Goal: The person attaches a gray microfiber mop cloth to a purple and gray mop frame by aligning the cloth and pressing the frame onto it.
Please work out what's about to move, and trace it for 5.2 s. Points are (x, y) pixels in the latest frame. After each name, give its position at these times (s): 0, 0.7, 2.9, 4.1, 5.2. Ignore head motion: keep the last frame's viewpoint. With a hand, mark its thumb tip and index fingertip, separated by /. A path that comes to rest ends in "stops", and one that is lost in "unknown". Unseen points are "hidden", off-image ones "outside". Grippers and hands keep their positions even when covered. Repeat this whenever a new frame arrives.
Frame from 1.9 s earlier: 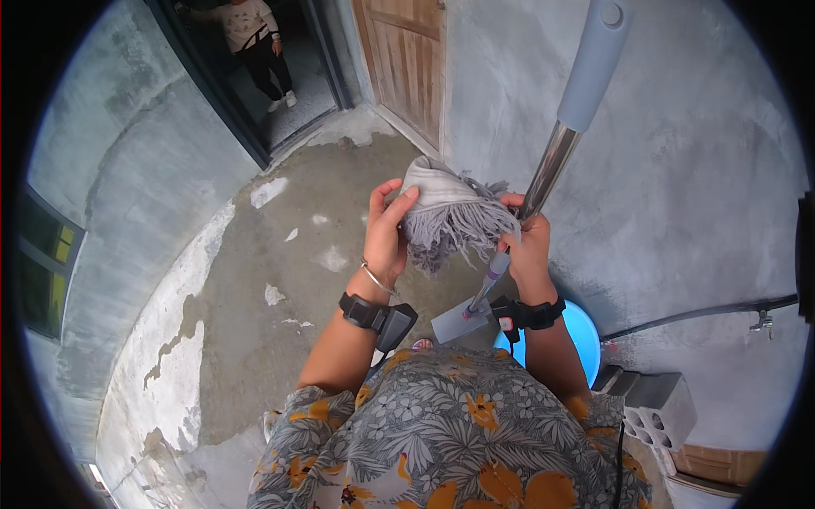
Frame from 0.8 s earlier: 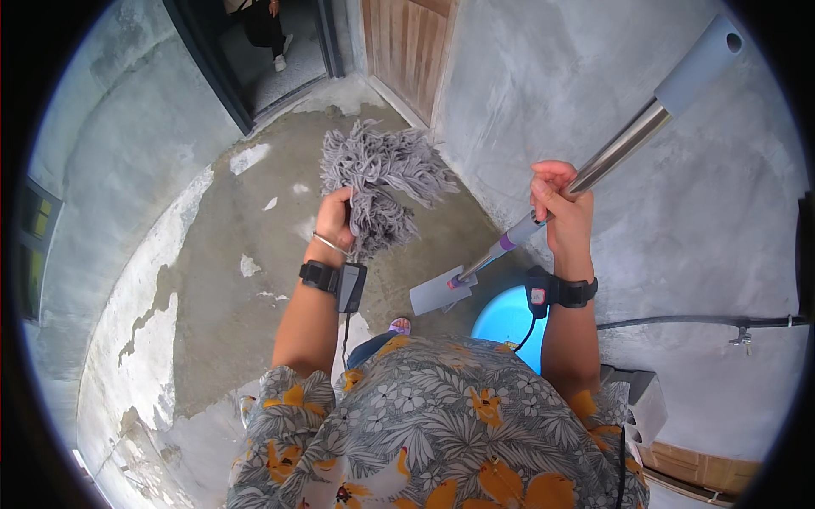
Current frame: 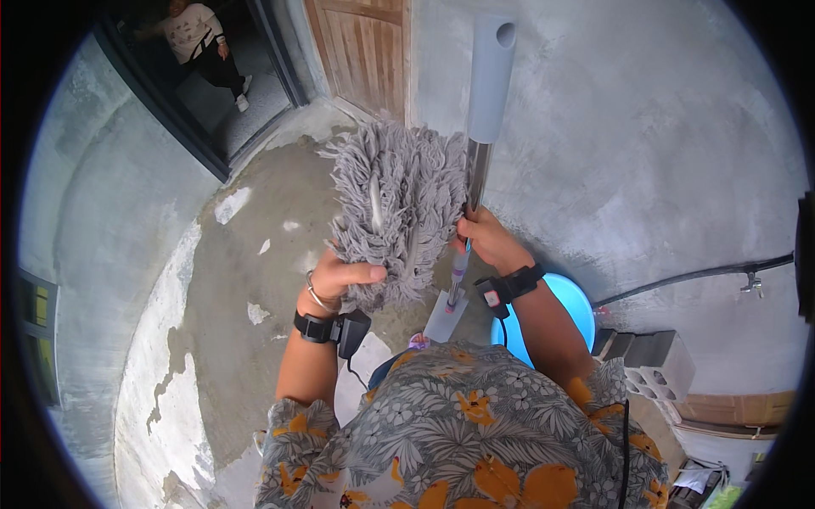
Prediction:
gray fringed mop cloth with purple pockets: (397, 210) (406, 212) (347, 239) (469, 239) (466, 199)
purple and gray mop frame with handle: (460, 261) (422, 189) (505, 203) (504, 239) (455, 261)
left hand: (380, 271)/(384, 220) (379, 211)/(395, 216) (297, 197)/(308, 186) (505, 216)/(503, 184) (458, 116)/(483, 125)
right hand: (454, 226)/(439, 210) (419, 239)/(422, 224) (767, 383)/(771, 341) (532, 243)/(532, 230) (475, 241)/(463, 245)

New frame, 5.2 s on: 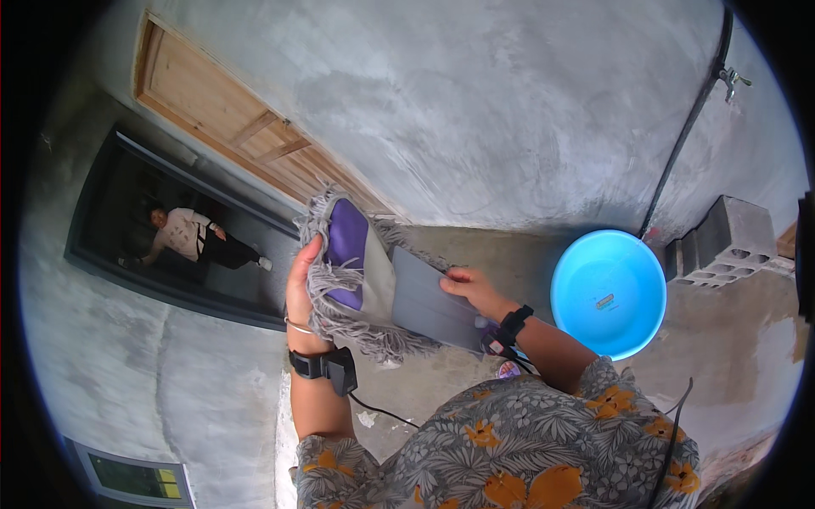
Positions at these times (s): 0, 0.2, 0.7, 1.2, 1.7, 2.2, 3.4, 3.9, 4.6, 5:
gray fringed mop cloth with purple pockets: (364, 280) (371, 265) (374, 243) (401, 241) (379, 236) (375, 249) (404, 241) (428, 225) (478, 242) (502, 238)
purple and gray mop frame with handle: (439, 305) (442, 303) (438, 296) (445, 294) (440, 295) (435, 304) (463, 282) (476, 273) (517, 287) (549, 277)
left hand: (314, 239)/(341, 224) (314, 227)/(341, 207) (326, 209)/(354, 192) (358, 199)/(384, 188) (351, 202)/(369, 196) (353, 202)/(368, 198) (340, 217)/(362, 206) (428, 256)/(416, 238) (497, 283)/(483, 272) (512, 275)/(495, 249)
right hand: (442, 282)/(442, 287) (446, 276)/(443, 284) (451, 278)/(450, 281) (457, 277)/(462, 276) (455, 280)/(459, 278) (446, 288)/(452, 285) (467, 262)/(480, 262) (483, 245)/(495, 254) (522, 249)/(527, 250) (556, 227)/(556, 209)

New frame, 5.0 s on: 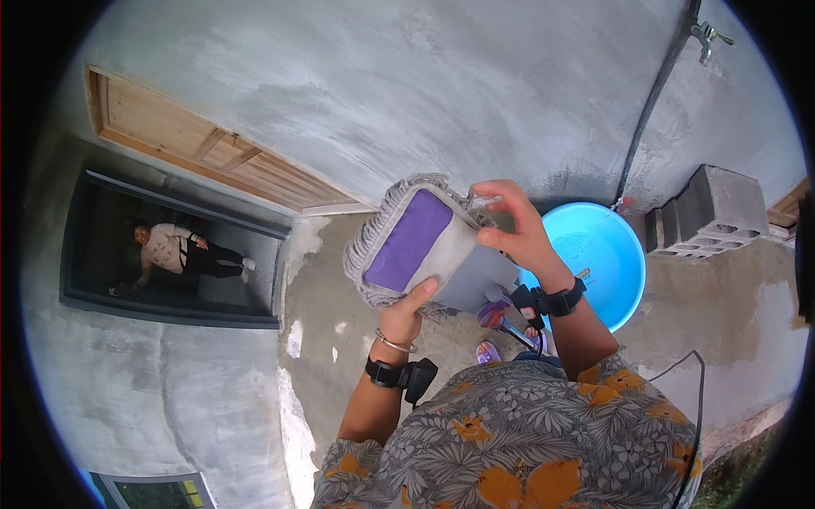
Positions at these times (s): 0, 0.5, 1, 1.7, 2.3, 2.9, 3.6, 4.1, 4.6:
gray fringed mop cloth with purple pockets: (423, 246) (450, 248) (452, 257) (418, 264) (349, 295) (364, 346) (405, 303) (506, 330) (514, 254)
purple and gray mop frame with handle: (479, 282) (496, 300) (496, 307) (478, 301) (429, 311) (434, 359) (453, 315) (473, 313) (469, 332)
left hand: (433, 285)/(420, 256) (456, 296)/(444, 265) (477, 323)/(471, 296) (450, 327)/(447, 310) (392, 334)/(400, 322) (379, 379)/(382, 348) (404, 372)/(421, 363) (420, 305)/(429, 299) (466, 318)/(469, 307)
right hand: (477, 232)/(481, 208) (525, 265)/(509, 247) (527, 254)/(524, 254) (502, 301)/(498, 286) (467, 302)/(472, 297) (481, 286)/(457, 300) (501, 216)/(498, 229) (524, 230)/(518, 240) (506, 254)/(501, 262)

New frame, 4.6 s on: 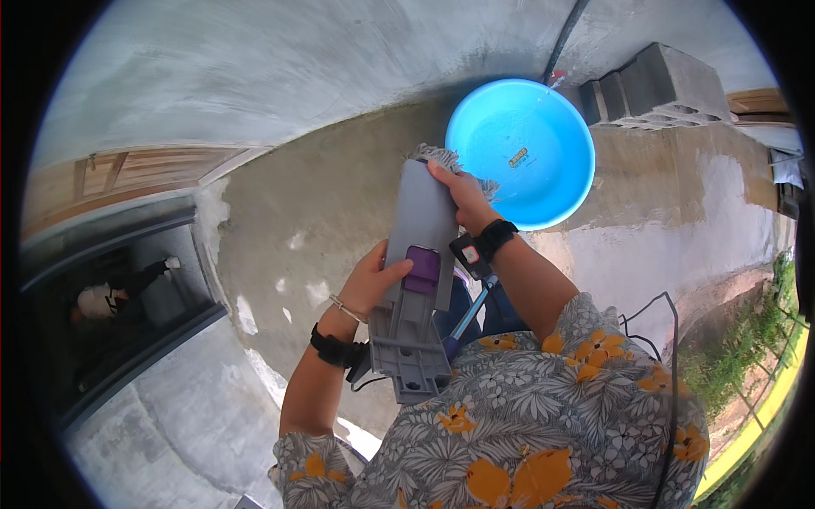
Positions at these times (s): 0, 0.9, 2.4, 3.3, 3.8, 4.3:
gray fringed mop cloth with purple pockets: (444, 160) (368, 98) (192, 198) (240, 180) (282, 162) (290, 176)
purple and gray mop frame with handle: (419, 274) (363, 226) (403, 187) (400, 200) (384, 199) (395, 212)
left hand: (411, 265)/(409, 244) (347, 259)/(340, 230) (390, 221)/(397, 187) (388, 229)/(385, 189) (378, 222)/(370, 187) (383, 229)/(376, 193)
right hand: (436, 163)/(431, 174) (364, 50)/(366, 44) (150, 172)/(151, 152) (219, 187)/(232, 96) (318, 158)/(313, 100) (319, 187)/(312, 119)

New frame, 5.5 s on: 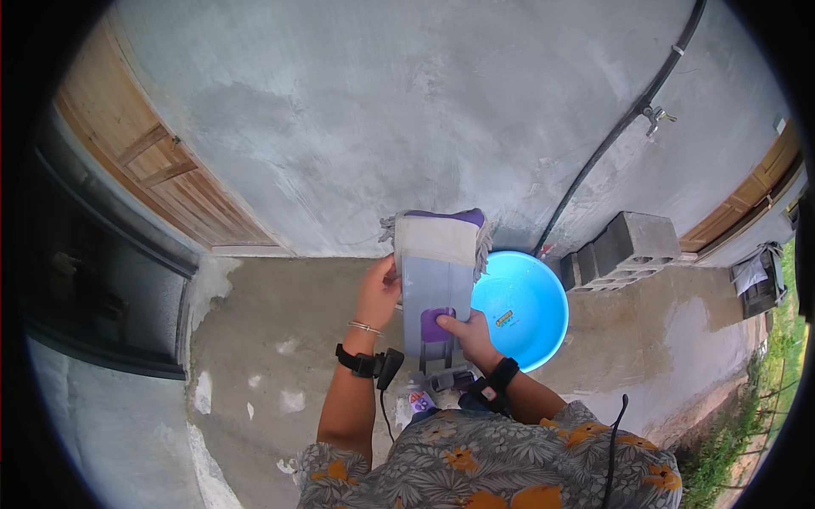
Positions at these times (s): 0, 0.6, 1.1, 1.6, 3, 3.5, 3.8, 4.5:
gray fringed mop cloth with purple pockets: (436, 239) (438, 247) (435, 253) (454, 249) (514, 281) (478, 300) (448, 310) (385, 314)
purple and gray mop frame with handle: (436, 305) (453, 314) (455, 321) (468, 319) (544, 345) (517, 339) (502, 342) (468, 322)
left hand: (403, 279)/(401, 259) (422, 292)/(417, 265) (442, 285)/(431, 257) (464, 271)/(455, 250) (487, 324)/(474, 326) (429, 351)/(430, 338) (393, 360)/(397, 350) (364, 355)/(361, 350)
right hand: (441, 316)/(438, 307) (453, 312)/(448, 300) (456, 313)/(450, 302) (470, 313)/(491, 268) (562, 265)/(544, 259) (544, 260)/(524, 256) (527, 275)/(501, 283) (497, 291)/(478, 287)

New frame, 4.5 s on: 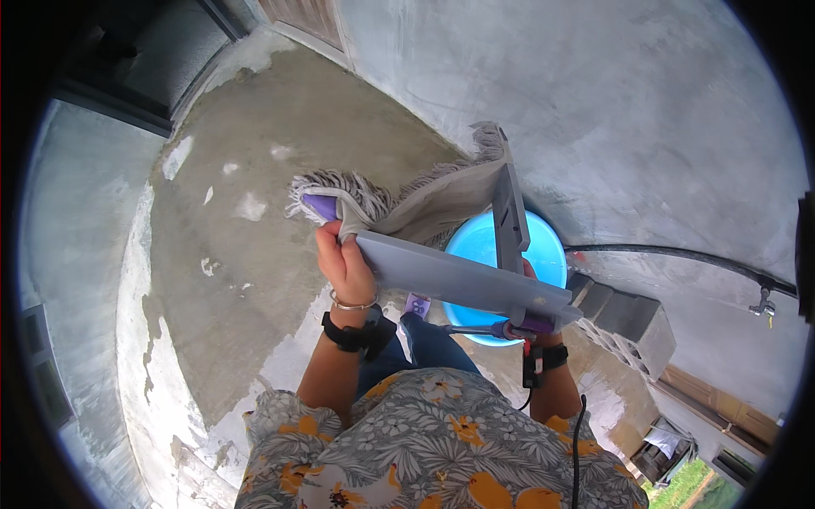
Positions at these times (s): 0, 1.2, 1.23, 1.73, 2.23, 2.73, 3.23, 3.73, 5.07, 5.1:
gray fringed mop cloth with purple pockets: (405, 206) (413, 216) (412, 217) (382, 249) (343, 240) (279, 145) (328, 121) (370, 119) (325, 138) (319, 138)
purple and gray mop frame with handle: (481, 282) (489, 305) (490, 307) (481, 294) (462, 288) (413, 242) (382, 228) (367, 219) (356, 241) (356, 241)
left hand: (347, 237)/(347, 228) (399, 249)/(395, 241) (403, 250)/(398, 242) (406, 269)/(400, 260) (358, 252)/(356, 248) (284, 175)/(277, 169) (291, 162)/(286, 158) (324, 87)/(324, 73) (311, 188)/(330, 184) (318, 205)/(339, 200)
right hand: (536, 284)/(519, 255) (561, 333)/(527, 297) (562, 339)/(525, 299) (558, 326)/(537, 296) (551, 329)/(530, 294) (490, 309)/(479, 279) (443, 270)/(442, 268) (424, 248)/(422, 257) (390, 255)/(402, 264) (395, 252)/(406, 263)

